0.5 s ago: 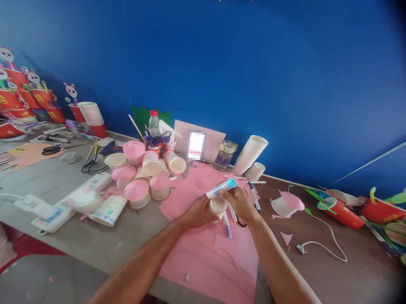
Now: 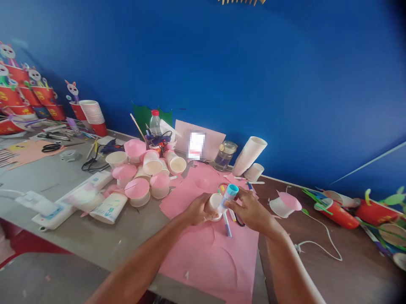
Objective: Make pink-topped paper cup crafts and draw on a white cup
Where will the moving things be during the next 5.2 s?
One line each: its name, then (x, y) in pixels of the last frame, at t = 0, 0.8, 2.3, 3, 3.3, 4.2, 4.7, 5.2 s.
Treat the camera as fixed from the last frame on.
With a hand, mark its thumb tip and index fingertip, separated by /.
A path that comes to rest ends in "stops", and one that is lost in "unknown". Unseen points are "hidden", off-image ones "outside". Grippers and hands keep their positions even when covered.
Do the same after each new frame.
glue stick with blue end: (227, 198) (221, 199) (223, 193) (236, 187) (226, 191) (240, 183) (238, 184) hidden
right hand: (226, 198)/(228, 202) (219, 201)/(222, 206) (220, 196)/(223, 199) (230, 189)/(231, 193) (222, 193)/(226, 198) (238, 181)/(238, 186) (237, 179)/(236, 183) unknown

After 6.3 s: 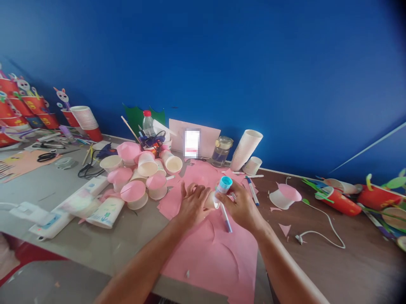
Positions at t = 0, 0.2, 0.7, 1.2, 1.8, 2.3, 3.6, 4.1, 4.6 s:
white paper cup: (213, 201) (212, 202) (211, 197) (206, 194) (203, 192) (199, 189) (202, 186) stops
glue stick with blue end: (222, 189) (218, 191) (240, 177) (237, 183) (234, 183) (228, 179) (199, 194) stops
left hand: (209, 206)/(212, 190) (209, 205)/(212, 190) (211, 206)/(210, 188) (211, 200)/(205, 188) (206, 198)/(200, 183) (201, 194)/(194, 177) (203, 194)/(207, 194) stops
right hand: (218, 191)/(221, 194) (216, 194)/(219, 197) (233, 177)/(235, 180) (235, 174)/(234, 177) (234, 178)/(235, 182) (233, 182)/(232, 178) (211, 194)/(207, 199) (209, 198)/(205, 204) (209, 204)/(208, 196)

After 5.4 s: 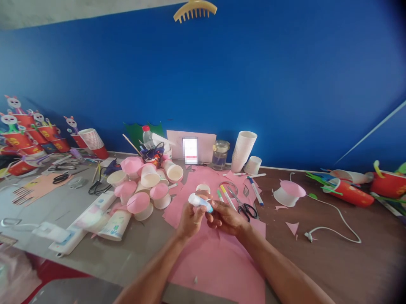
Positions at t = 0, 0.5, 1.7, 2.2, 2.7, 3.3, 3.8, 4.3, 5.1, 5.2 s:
white paper cup: (203, 191) (203, 191) (203, 191) (203, 191) (203, 191) (203, 191) (203, 195) (206, 200) (210, 204) (210, 204)
glue stick with blue end: (201, 203) (202, 203) (202, 204) (198, 202) (201, 205) (217, 190) (242, 186) (250, 188) stops
white marker with yellow cap: (227, 197) (227, 197) (227, 197) (227, 197) (227, 197) (227, 197) (227, 197) (227, 197) (233, 185) (235, 188)
left hand: (204, 205)/(208, 201) (204, 207)/(208, 201) (204, 207)/(208, 202) (200, 204)/(205, 199) (200, 206)/(207, 201) (203, 209)/(196, 184) (206, 199)/(192, 181) (209, 206)/(204, 192) (213, 215)/(207, 195) (214, 216)/(206, 195)
right hand: (212, 200)/(208, 208) (212, 208)/(208, 204) (214, 210)/(208, 204) (214, 202)/(204, 208) (213, 202)/(204, 212) (216, 193)/(213, 191) (242, 187)/(243, 185) (227, 193)/(230, 198) (233, 181)/(234, 185) (232, 180)/(234, 182)

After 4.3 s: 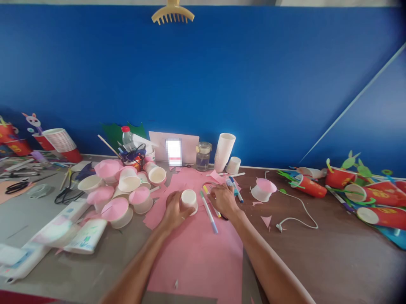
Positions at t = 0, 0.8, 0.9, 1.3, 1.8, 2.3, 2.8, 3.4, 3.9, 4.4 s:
white marker with yellow cap: (210, 200) (214, 185) (215, 188) (215, 192) (215, 190) (210, 192) stops
pink paper circle: (183, 183) (183, 183) (183, 183) (183, 183) (183, 183) (183, 183) (183, 183) (178, 185) (190, 181) (174, 204)
left hand: (192, 207)/(187, 194) (196, 216)/(190, 197) (197, 217)/(190, 196) (191, 207)/(187, 192) (185, 201)/(183, 189) (171, 191)/(177, 189) (195, 214)/(188, 194) (196, 217)/(192, 198) (196, 215)/(192, 197) (196, 215)/(191, 201)
right hand: (210, 194)/(212, 198) (214, 181)/(215, 186) (213, 181)/(215, 183) (212, 182)/(210, 181) (213, 187)/(212, 183) (211, 189)/(210, 183) (194, 183)/(188, 177) (188, 185)/(181, 185) (203, 177)/(198, 177) (196, 196)/(187, 197)

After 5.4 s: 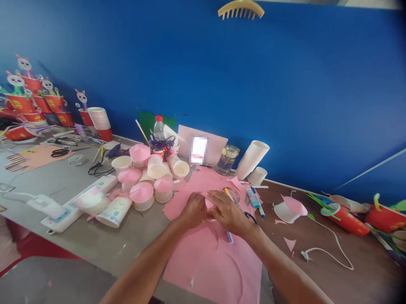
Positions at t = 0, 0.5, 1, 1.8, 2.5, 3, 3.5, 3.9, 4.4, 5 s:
white paper cup: (211, 209) (214, 210) (212, 211) (214, 207) (216, 204) (220, 204) (218, 210) stops
pink paper circle: (211, 203) (215, 203) (213, 204) (211, 197) (211, 191) (215, 190) (210, 196) stops
right hand: (210, 207)/(202, 195) (225, 194)/(220, 179) (211, 202)/(203, 193) (214, 215)/(217, 197) (224, 212)/(218, 204) (228, 209)/(220, 204) (223, 213)/(214, 210) (222, 213)/(215, 214) stops

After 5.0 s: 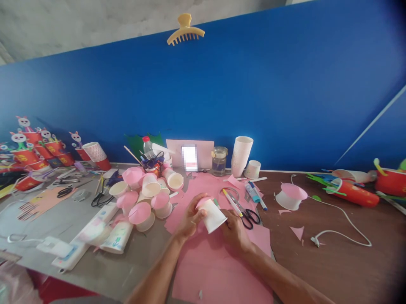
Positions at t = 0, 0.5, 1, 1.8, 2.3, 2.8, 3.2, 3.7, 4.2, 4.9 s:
left hand: (205, 209)/(207, 196) (207, 209)/(207, 197) (207, 209)/(207, 197) (207, 209)/(207, 197) (206, 208)/(207, 196) (205, 208)/(207, 196) (205, 208)/(207, 196) (205, 207)/(207, 196) (205, 209)/(207, 197) (203, 207)/(200, 189)
right hand: (221, 217)/(215, 221) (221, 218)/(215, 220) (222, 217)/(216, 223) (223, 220)/(215, 221) (222, 218)/(215, 219) (222, 217)/(216, 220) (222, 217)/(215, 218) (223, 217)/(216, 220) (223, 217)/(217, 220) (227, 217)/(218, 209)

